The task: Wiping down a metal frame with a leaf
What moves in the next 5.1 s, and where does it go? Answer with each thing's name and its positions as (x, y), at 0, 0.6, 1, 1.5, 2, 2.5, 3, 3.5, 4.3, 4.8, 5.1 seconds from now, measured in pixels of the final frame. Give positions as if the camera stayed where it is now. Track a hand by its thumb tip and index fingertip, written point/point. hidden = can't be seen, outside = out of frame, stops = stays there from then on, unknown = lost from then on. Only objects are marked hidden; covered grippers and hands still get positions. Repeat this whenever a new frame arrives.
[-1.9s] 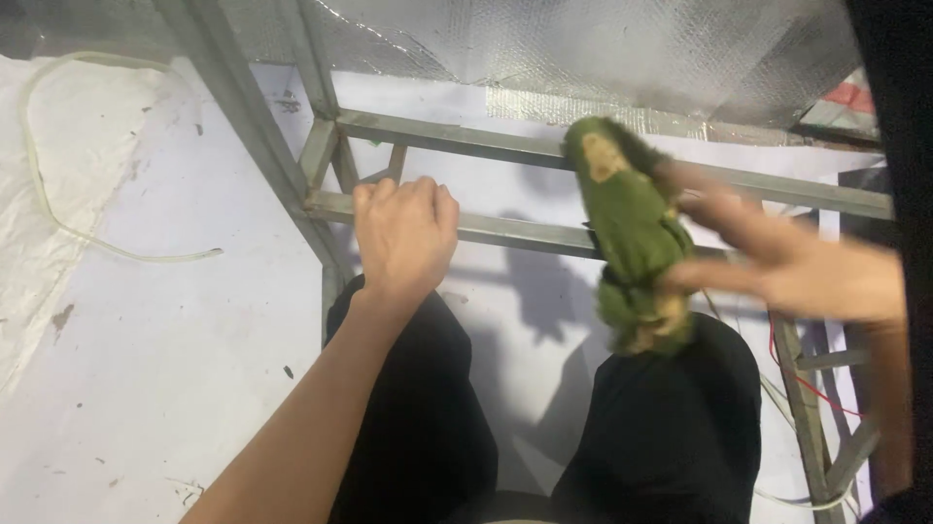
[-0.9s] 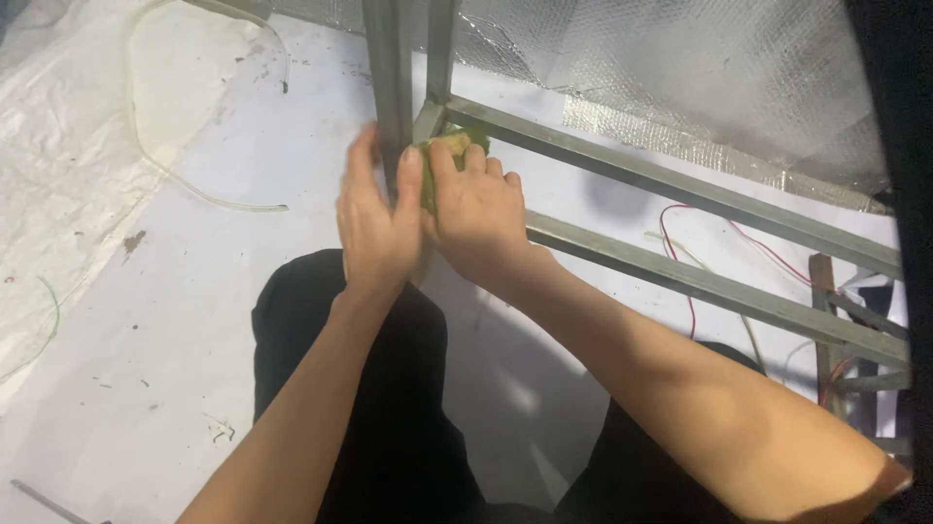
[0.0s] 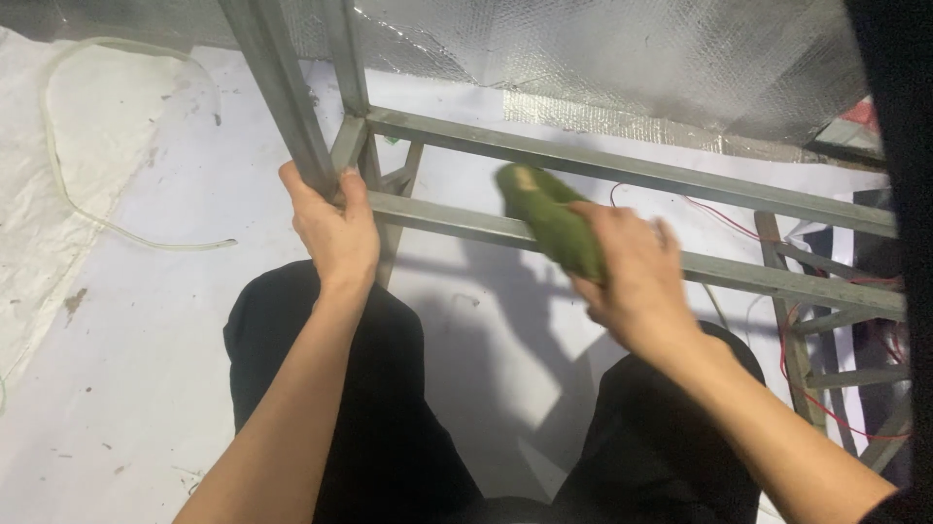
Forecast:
green leaf-like rag with tan patches: (554, 221) (393, 189) (515, 210) (827, 270) (833, 227) (266, 71) (289, 112) (306, 141) (263, 85) (264, 72) (291, 117)
left hand: (343, 167)/(320, 164) (345, 168)/(315, 160) (348, 172)/(314, 158) (349, 182)/(314, 156) (351, 181)/(315, 159) (351, 177)/(334, 174) (326, 170)/(319, 183) (311, 206)/(306, 209) (339, 171)/(332, 169) (344, 157)/(332, 158) (340, 161)/(316, 166)
right hand: (567, 283)/(559, 202) (430, 240)/(404, 176) (537, 273)/(522, 199) (843, 324)/(845, 263) (899, 290)/(912, 214) outside (262, 118)/(318, 78) (273, 149)/(303, 117) (230, 74)/(258, 56) (225, 79)/(250, 45) (251, 128)/(280, 94)

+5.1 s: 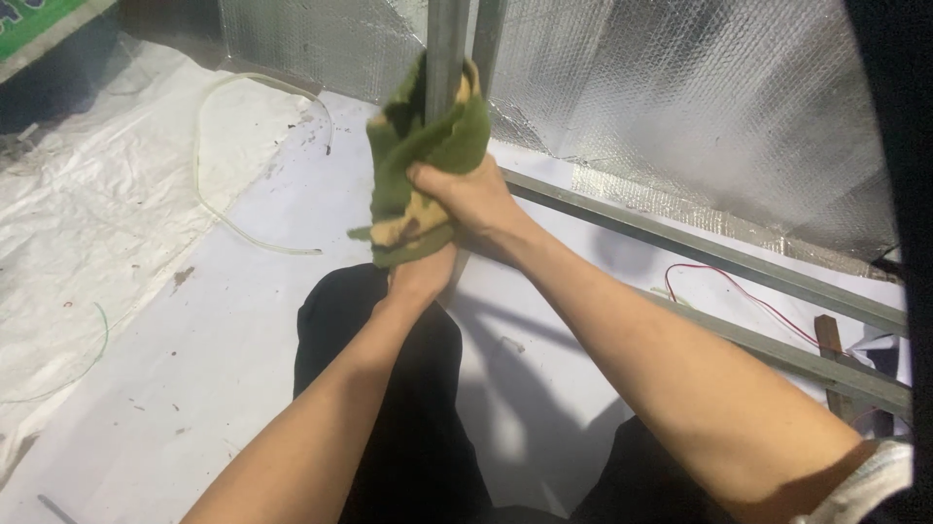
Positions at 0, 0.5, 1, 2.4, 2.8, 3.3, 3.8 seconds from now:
green leaf-like rag with tan patches: (423, 163) (431, 134) (453, 183) (456, 121) (428, 131) (462, 131) (522, 146)
left hand: (460, 201)/(431, 203) (447, 209)/(410, 197) (449, 215)/(399, 191) (449, 217)/(408, 192) (445, 215)/(409, 193) (445, 217)/(410, 187) (446, 237)/(412, 197)
right hand: (396, 167)/(417, 144) (406, 143)/(424, 119) (438, 193)/(446, 173) (443, 121)/(448, 109) (431, 131)/(441, 119) (428, 159)/(437, 145) (519, 180)/(514, 147)

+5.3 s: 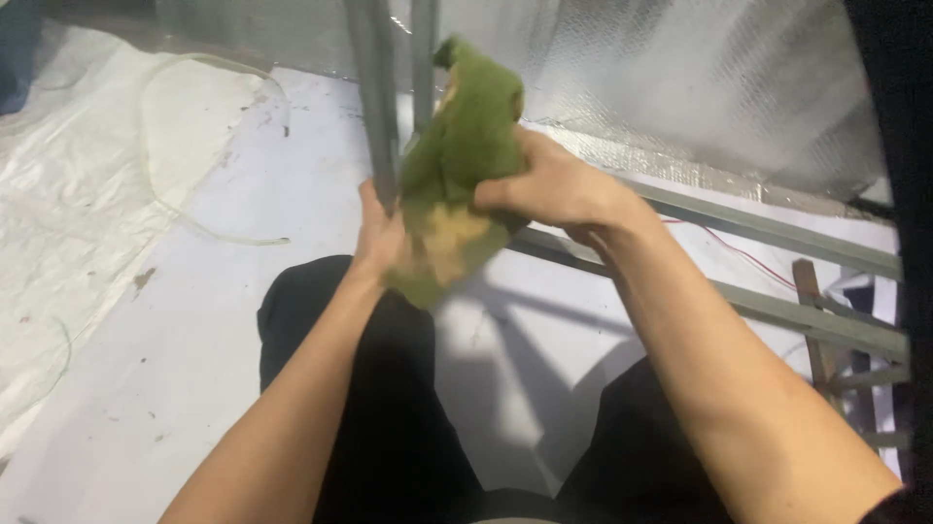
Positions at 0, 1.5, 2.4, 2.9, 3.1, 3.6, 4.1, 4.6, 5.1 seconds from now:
green leaf-like rag with tan patches: (458, 175) (627, 293) (780, 343) (569, 260) (518, 241) (454, 221) (469, 260) (518, 244) (707, 315)
left hand: (408, 184)/(390, 179) (435, 187)/(411, 184) (425, 196)/(416, 192) (427, 186)/(408, 185) (418, 178)/(404, 183) (415, 171)/(399, 173) (413, 172)/(402, 174) (434, 167)/(414, 177) (429, 190)/(415, 182)
right hand: (445, 205)/(457, 164) (616, 309)/(640, 269) (767, 357)/(774, 304) (563, 299)/(578, 241) (520, 280)/(524, 224) (438, 241)/(443, 197) (414, 235)/(436, 231) (507, 266)/(521, 228) (692, 324)/(684, 286)

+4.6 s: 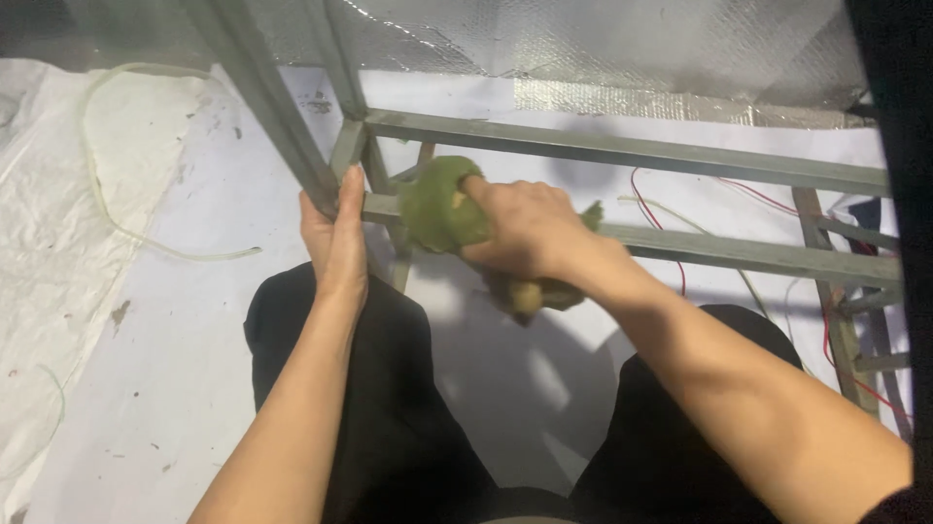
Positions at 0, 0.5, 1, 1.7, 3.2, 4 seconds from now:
green leaf-like rag with tan patches: (474, 226) (690, 269) (528, 244) (399, 214) (642, 269) (742, 283)
left hand: (362, 157)/(350, 170) (365, 183)/(352, 175) (354, 164)/(341, 166) (338, 156)/(345, 167) (363, 186)/(346, 181) (360, 187)/(353, 191)
right hand: (463, 252)/(475, 207) (674, 282)/(663, 240) (515, 264)/(518, 221) (372, 236)/(388, 208) (611, 274)/(605, 254) (726, 291)/(714, 274)

